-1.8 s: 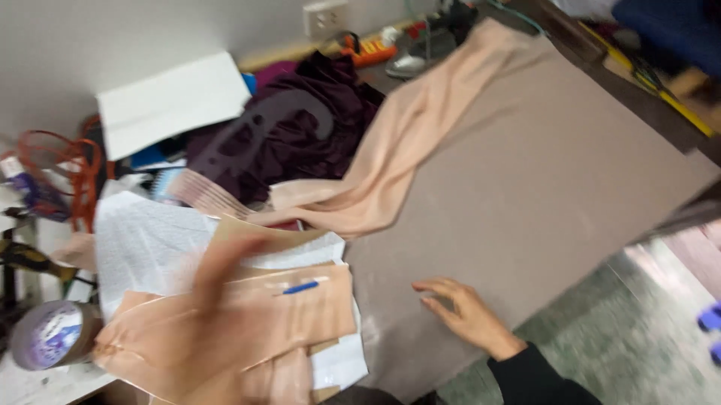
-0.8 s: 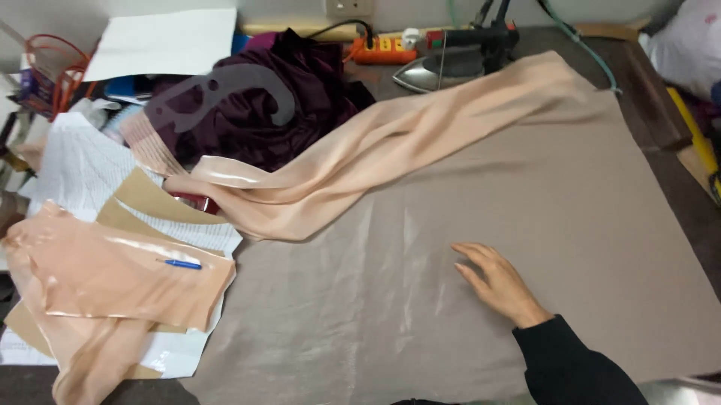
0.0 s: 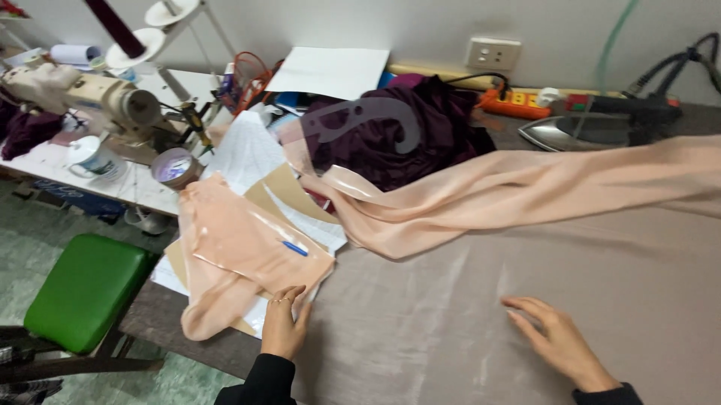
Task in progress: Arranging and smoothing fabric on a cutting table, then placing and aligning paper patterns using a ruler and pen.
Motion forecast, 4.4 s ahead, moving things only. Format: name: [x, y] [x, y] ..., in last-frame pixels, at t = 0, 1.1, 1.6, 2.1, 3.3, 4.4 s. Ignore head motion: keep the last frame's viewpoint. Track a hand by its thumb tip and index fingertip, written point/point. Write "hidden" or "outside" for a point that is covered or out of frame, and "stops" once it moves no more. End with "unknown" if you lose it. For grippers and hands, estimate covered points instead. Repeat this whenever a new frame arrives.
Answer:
blue pen-like seam ripper: [294, 247] [295, 247] [325, 199] [311, 191] [422, 144] [333, 253]
printed paper pattern piece: [255, 315] [255, 315] [255, 315] [255, 315] [255, 315] [228, 250]
stack of peach fabric pieces and brown pattern: [246, 242] [243, 238] [254, 236] [251, 231] [329, 116] [329, 116]
left hand: [308, 303]/[304, 287] [227, 281]/[236, 263] [193, 240]/[192, 229] [199, 233]/[199, 225] [224, 161]/[226, 151] [188, 253]/[176, 238]
right hand: [511, 317]/[501, 305] [304, 253]/[300, 245] [323, 200]/[323, 198] [294, 195]/[303, 201] [409, 132]/[411, 134] [324, 254]/[327, 257]

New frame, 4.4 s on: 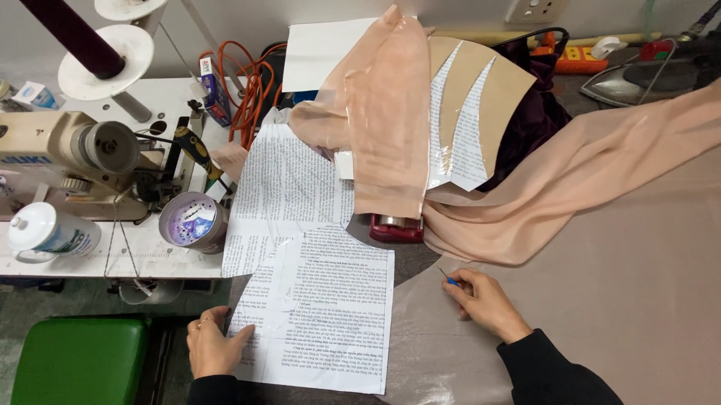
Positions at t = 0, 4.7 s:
printed paper pattern piece: [315, 313] outside
right hand: [445, 286]/[444, 286] outside

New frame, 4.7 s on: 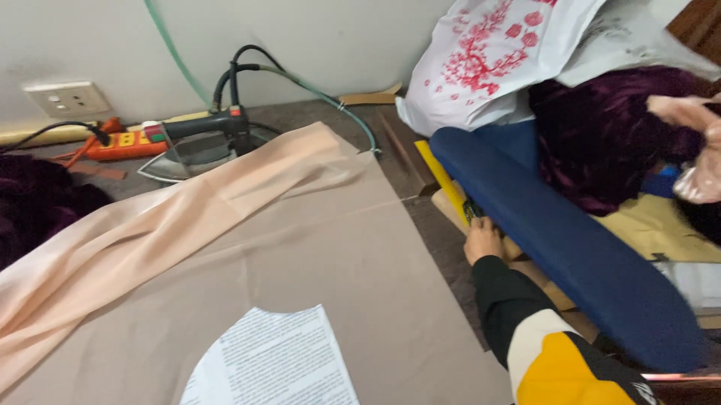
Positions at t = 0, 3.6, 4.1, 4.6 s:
yellow ruler: [446, 186] [444, 218] [365, 237] [178, 328]
right hand: [471, 235]/[477, 227] [479, 296]/[473, 274] [399, 317]/[407, 291] outside/[271, 372]

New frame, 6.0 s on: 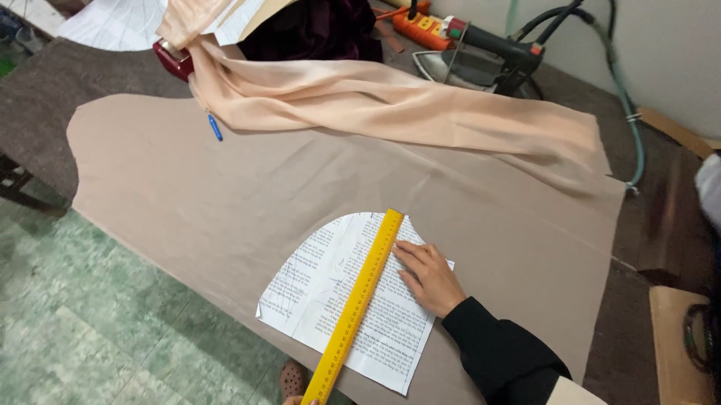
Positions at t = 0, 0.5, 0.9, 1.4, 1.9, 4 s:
printed paper pattern piece: [351, 295] [351, 295] [351, 295] [351, 295] [351, 295] [367, 275]
right hand: [401, 272]/[393, 252] [398, 273]/[392, 244] [393, 274]/[388, 245] [391, 273]/[386, 242] [392, 273]/[387, 241] [395, 349]/[402, 362]

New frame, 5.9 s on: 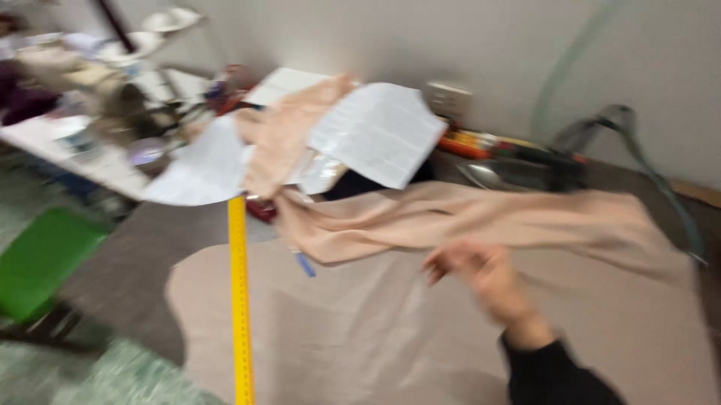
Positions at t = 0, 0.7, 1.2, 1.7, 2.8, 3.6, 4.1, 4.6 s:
yellow ruler: hidden hidden [437, 263] [314, 282] [141, 365] [151, 272] [163, 222] [163, 222]
large sheer peach fabric: [422, 298] [422, 298] [484, 324] [436, 308] stops
right hand: [446, 251]/[432, 257] outside outside outside outside outside outside outside

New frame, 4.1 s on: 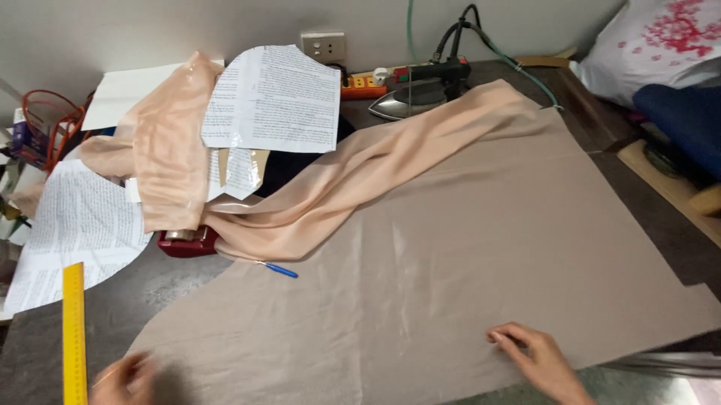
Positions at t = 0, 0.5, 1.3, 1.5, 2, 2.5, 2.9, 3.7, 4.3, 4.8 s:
blue pen-like seam ripper: [281, 270] [287, 278] [135, 294] [122, 300] hidden hidden hidden hidden hidden hidden
large sheer peach fabric: [406, 247] [406, 247] [406, 247] [406, 247] [406, 247] [445, 230] [447, 224] [440, 232] stops
left hand: [171, 354]/[170, 343] [275, 280]/[278, 275] [142, 307]/[132, 297] [130, 313]/[117, 308] [270, 276]/[273, 261] [325, 227]/[317, 227] [335, 223]/[322, 223] [345, 213]/[313, 196] [290, 205]/[286, 209] [317, 207]/[305, 199]
right hand: [497, 337]/[487, 341] [505, 301]/[492, 306] [463, 291]/[454, 297] [445, 302]/[439, 307] [518, 253]/[511, 259] [604, 169]/[600, 176] [591, 154]/[589, 154] [572, 155]/[585, 150] stops

